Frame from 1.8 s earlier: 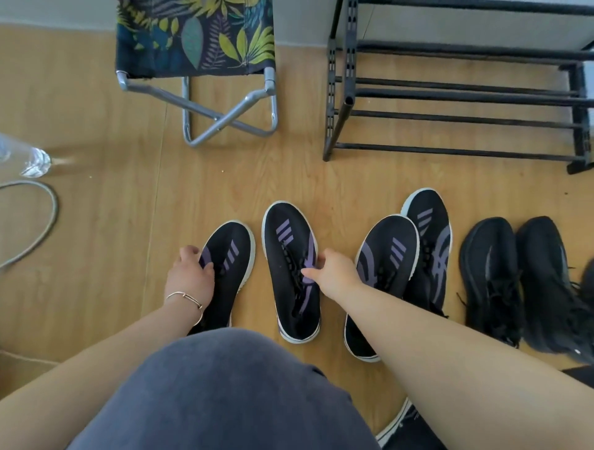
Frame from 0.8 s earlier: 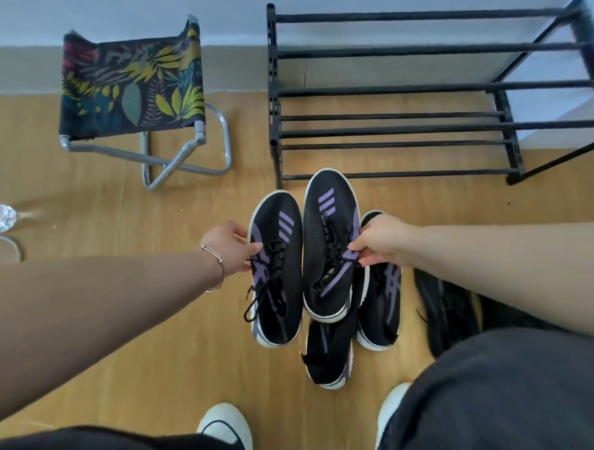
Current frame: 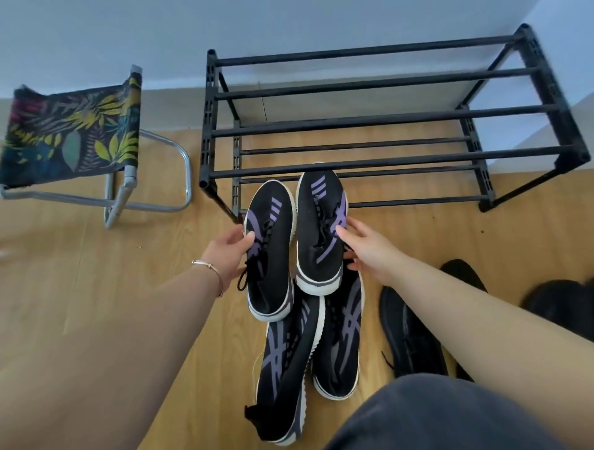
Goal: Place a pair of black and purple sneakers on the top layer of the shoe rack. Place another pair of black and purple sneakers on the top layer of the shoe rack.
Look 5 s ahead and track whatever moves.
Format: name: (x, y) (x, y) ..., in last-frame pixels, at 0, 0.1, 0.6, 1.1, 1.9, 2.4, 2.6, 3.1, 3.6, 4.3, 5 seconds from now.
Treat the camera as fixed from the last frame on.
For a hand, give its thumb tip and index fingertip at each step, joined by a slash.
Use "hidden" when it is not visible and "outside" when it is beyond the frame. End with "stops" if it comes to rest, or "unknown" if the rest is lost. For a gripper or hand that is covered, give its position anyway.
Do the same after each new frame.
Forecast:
black and purple sneaker: (270, 251) (270, 250) (272, 250) (276, 181) (268, 159) (266, 157) stops
black and purple sneaker: (321, 230) (321, 230) (321, 228) (328, 180) (319, 161) stops
black sneaker with gray-purple stripes: (286, 364) (286, 364) (286, 364) (286, 364) (286, 364) (286, 364) (286, 364) (286, 364) (288, 359) (300, 339) (281, 229)
black sneaker with gray-purple stripes: (340, 329) (340, 329) (340, 329) (340, 329) (340, 329) (340, 329) (340, 329) (340, 329) (337, 323) (353, 311) (374, 274)
left hand: (252, 233)/(242, 227) (251, 240)/(239, 233) (259, 291)/(254, 273) (270, 213)/(266, 210) (275, 217)/(257, 194) (271, 216)/(252, 199) (271, 229)/(254, 203) (281, 302)/(271, 266) (273, 334)/(265, 328) (280, 316)/(274, 304) (261, 203)/(248, 189)
right hand: (335, 227)/(341, 219) (337, 231)/(346, 223) (329, 273)/(338, 252) (345, 221)/(353, 203) (319, 215)/(335, 190) (321, 212)/(337, 189) (325, 228)/(337, 197) (355, 313)/(359, 278) (346, 332)/(366, 320) (367, 320)/(369, 317) (402, 277)/(396, 275)

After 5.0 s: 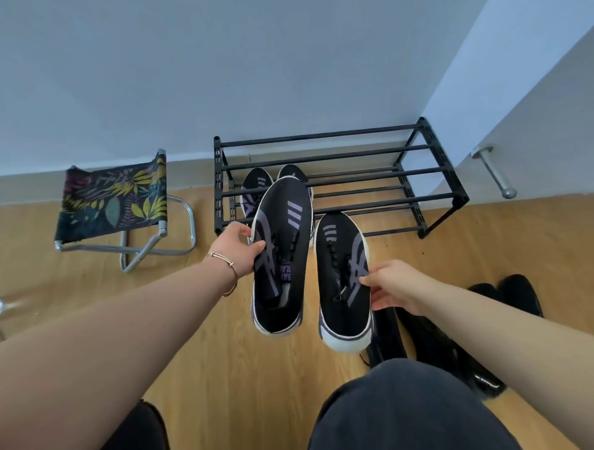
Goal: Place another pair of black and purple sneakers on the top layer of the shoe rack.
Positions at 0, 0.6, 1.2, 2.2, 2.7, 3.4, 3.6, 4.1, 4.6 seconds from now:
black sneaker with gray-purple stripes: (281, 255) (267, 244) (264, 214) (260, 201) (261, 202) (253, 174) (251, 170) (251, 167) (249, 163)
black sneaker with gray-purple stripes: (343, 281) (326, 247) (309, 207) (308, 197) (305, 198) (296, 170) (294, 166) stops
left hand: (262, 241)/(253, 232) (246, 227)/(240, 220) (243, 200)/(237, 198) (265, 247)/(241, 223) (270, 256)/(238, 216) (266, 223)/(239, 184) (263, 215)/(244, 180) (260, 215)/(246, 185) (257, 207)/(229, 161)
right hand: (361, 283)/(358, 283) (345, 247)/(343, 250) (325, 207)/(324, 212) (307, 258)/(327, 204) (305, 252)/(322, 197) (300, 212)/(308, 173) (295, 208)/(306, 171) (295, 208)/(306, 174) (299, 205)/(307, 158)

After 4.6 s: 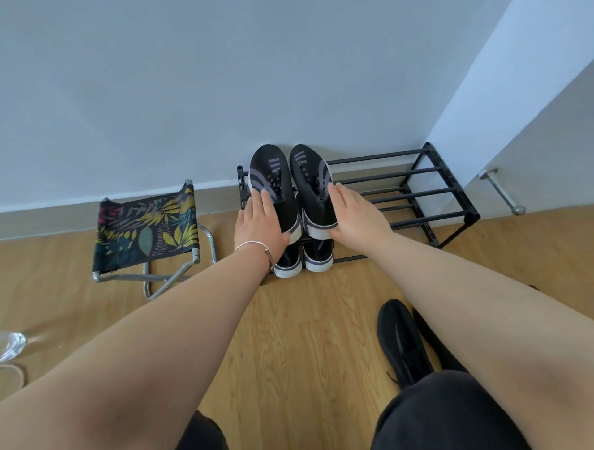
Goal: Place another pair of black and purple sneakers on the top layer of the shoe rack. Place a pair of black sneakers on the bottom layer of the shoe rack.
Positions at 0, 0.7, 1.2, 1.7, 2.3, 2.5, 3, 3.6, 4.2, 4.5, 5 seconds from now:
all-black sneaker: (404, 346) (404, 346) (404, 346) (406, 358) (397, 340) (387, 315) (368, 271) (377, 272) (367, 269) (368, 255) (363, 228)
all-black sneaker: (439, 346) (439, 346) (439, 346) (447, 345) (433, 331) (422, 306) (404, 264) (411, 266) (407, 262) (403, 248) (396, 223)
left hand: (287, 232)/(260, 190) (359, 255)/(342, 224) (397, 324)/(371, 314) (417, 349)/(382, 344) (394, 331)/(370, 320) (381, 306)/(361, 295) (364, 264)/(348, 252) (389, 288)/(353, 276) (388, 313)/(355, 290) (386, 291)/(357, 272) (377, 265)/(351, 245)
right hand: (328, 228)/(333, 184) (403, 264)/(409, 231) (445, 329)/(454, 299) (443, 345)/(455, 333) (434, 323)/(441, 315) (423, 298)/(431, 289) (407, 260)/(415, 252) (409, 285)/(410, 280) (413, 302)/(415, 276) (412, 284)/(414, 260) (405, 259)/(406, 235)

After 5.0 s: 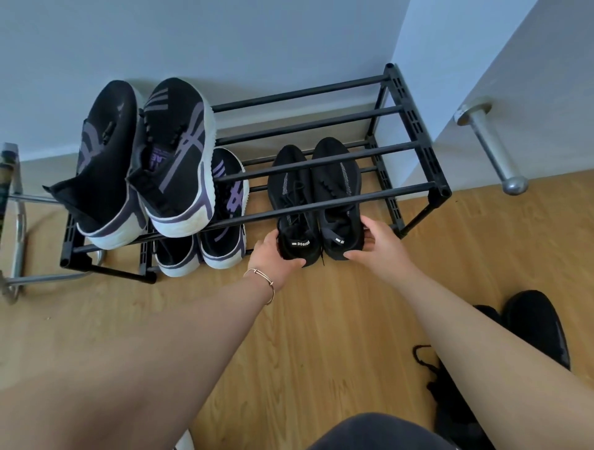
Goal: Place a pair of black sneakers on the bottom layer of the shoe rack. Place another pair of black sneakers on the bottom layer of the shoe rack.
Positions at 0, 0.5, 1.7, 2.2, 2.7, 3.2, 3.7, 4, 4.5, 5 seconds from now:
all-black sneaker: (337, 199) (336, 186) (353, 203) stops
all-black sneaker: (461, 394) (461, 394) (461, 394) (502, 403) (495, 399) (476, 377) (471, 345) (456, 325) (394, 314) (393, 326)
all-black sneaker: (536, 332) (536, 332) (536, 332) (539, 375) (529, 375) (500, 378) (495, 366) (495, 351) (454, 336) (420, 334)
left hand: (304, 260)/(277, 229) (302, 245)/(285, 226) (381, 312)/(367, 270) (475, 377)/(429, 366) (463, 386)/(440, 371) (434, 355)/(427, 356) (427, 320)/(418, 313) (409, 300)/(397, 290) (350, 283)/(339, 270) (387, 310)/(360, 286)
right hand: (344, 253)/(353, 216) (346, 237)/(356, 204) (444, 308)/(462, 287) (533, 365)/(568, 371) (527, 373)/(534, 388) (510, 390)/(515, 398) (506, 381)/(512, 383) (506, 366)/(519, 365) (469, 335)/(483, 327) (431, 331)/(440, 323)

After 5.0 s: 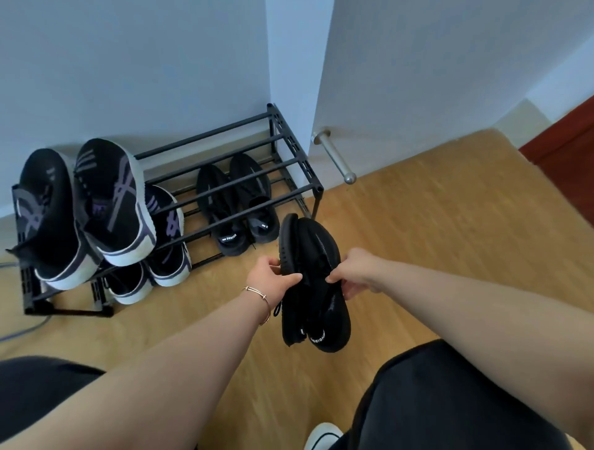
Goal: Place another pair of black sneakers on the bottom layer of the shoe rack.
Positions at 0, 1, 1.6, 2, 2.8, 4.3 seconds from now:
all-black sneaker: (294, 278) (228, 202) (208, 191) (206, 193) (191, 169) (186, 163)
all-black sneaker: (323, 284) (286, 207) (260, 174) (260, 175) (242, 155) (239, 151)
left hand: (300, 274)/(281, 264) (227, 201)/(230, 200) (202, 185)/(206, 184) (188, 180)/(189, 202) (200, 179)/(181, 173) (196, 171)/(185, 170)
right hand: (329, 280)/(338, 274) (306, 209)/(308, 204) (277, 173)/(283, 169) (270, 170)/(274, 175) (259, 153)/(256, 149) (255, 148)/(265, 152)

